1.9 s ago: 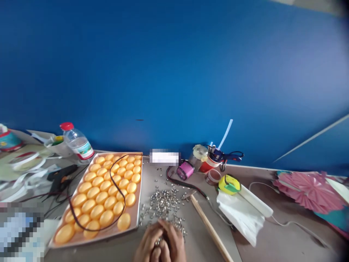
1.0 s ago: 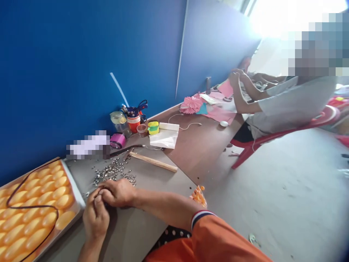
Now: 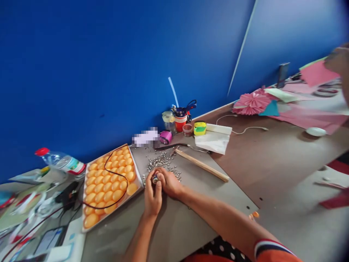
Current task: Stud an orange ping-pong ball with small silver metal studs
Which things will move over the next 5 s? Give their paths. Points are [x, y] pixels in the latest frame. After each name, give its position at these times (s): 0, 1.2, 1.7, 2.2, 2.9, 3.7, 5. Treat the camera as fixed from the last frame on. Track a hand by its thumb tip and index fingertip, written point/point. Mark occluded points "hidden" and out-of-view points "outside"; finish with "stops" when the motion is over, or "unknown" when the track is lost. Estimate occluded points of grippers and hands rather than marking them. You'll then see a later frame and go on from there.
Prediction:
left hand: [158, 181]/[155, 171] [155, 180]/[152, 174] [157, 180]/[155, 173] [157, 182]/[157, 174] [157, 182]/[157, 174] [156, 182]/[156, 175] [142, 181]/[151, 175]
right hand: [159, 173]/[154, 170] [159, 159]/[157, 157] [161, 163]/[158, 159] [158, 171]/[154, 165] [159, 169]/[154, 167] [162, 160]/[161, 162] [163, 167]/[160, 165]

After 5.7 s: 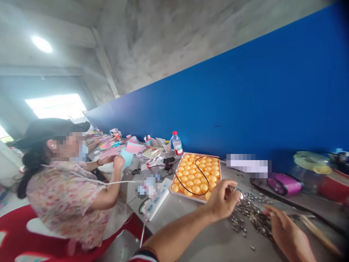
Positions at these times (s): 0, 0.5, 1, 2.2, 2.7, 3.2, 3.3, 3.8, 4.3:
silver-studded ball: [234, 194] [200, 155] [197, 160] stops
left hand: [239, 192]/[237, 185] [201, 156]/[200, 151] [199, 165]/[200, 158] unknown
right hand: [271, 214]/[264, 209] [271, 212]/[264, 207] [269, 211]/[259, 205] [251, 215]/[257, 195] [252, 222]/[255, 200] [254, 212]/[254, 199] [254, 209]/[253, 199] [251, 208]/[256, 198] [257, 217]/[262, 204]

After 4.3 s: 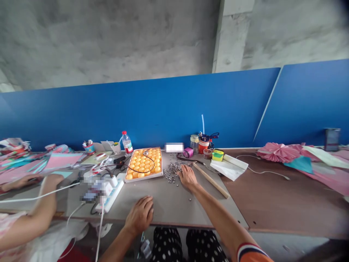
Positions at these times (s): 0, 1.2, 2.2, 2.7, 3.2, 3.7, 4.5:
orange ping-pong ball: [158, 170] [158, 170] [158, 170] [159, 167] [160, 165] [172, 182] [168, 180]
left hand: [150, 209]/[154, 203] [187, 194]/[190, 195] [174, 187]/[178, 185] [160, 169]/[161, 168] [162, 162]/[162, 162] [171, 180]/[171, 177] [169, 180]/[166, 176]
right hand: [179, 172]/[181, 165] [192, 175]/[190, 171] [179, 173]/[181, 168] [183, 174]/[184, 172] [184, 174]/[183, 172] [191, 172]/[188, 169] [187, 177]/[185, 179]

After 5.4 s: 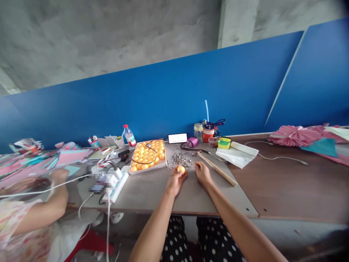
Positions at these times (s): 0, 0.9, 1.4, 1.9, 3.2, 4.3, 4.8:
left hand: [182, 169]/[179, 164] [175, 168]/[176, 167] [177, 171]/[176, 165] stops
right hand: [195, 165]/[194, 166] [187, 168]/[187, 168] [186, 168]/[186, 169] [185, 170]/[186, 168] [184, 172]/[184, 170] [187, 170]/[188, 168] [186, 169]/[188, 168]

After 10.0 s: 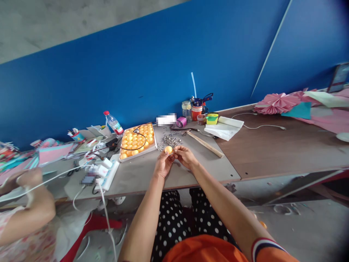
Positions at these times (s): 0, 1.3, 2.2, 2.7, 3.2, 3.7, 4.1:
left hand: [169, 152]/[170, 149] [170, 152]/[170, 148] [172, 152]/[172, 151] [174, 153]/[173, 150] [165, 150]/[166, 148] [160, 151]/[164, 150] [160, 152]/[163, 151]
right hand: [174, 151]/[175, 151] [174, 150]/[175, 151] [174, 151]/[175, 152] [174, 152]/[177, 151] [179, 147]/[178, 147] [187, 146]/[188, 141] [197, 145]/[200, 142]

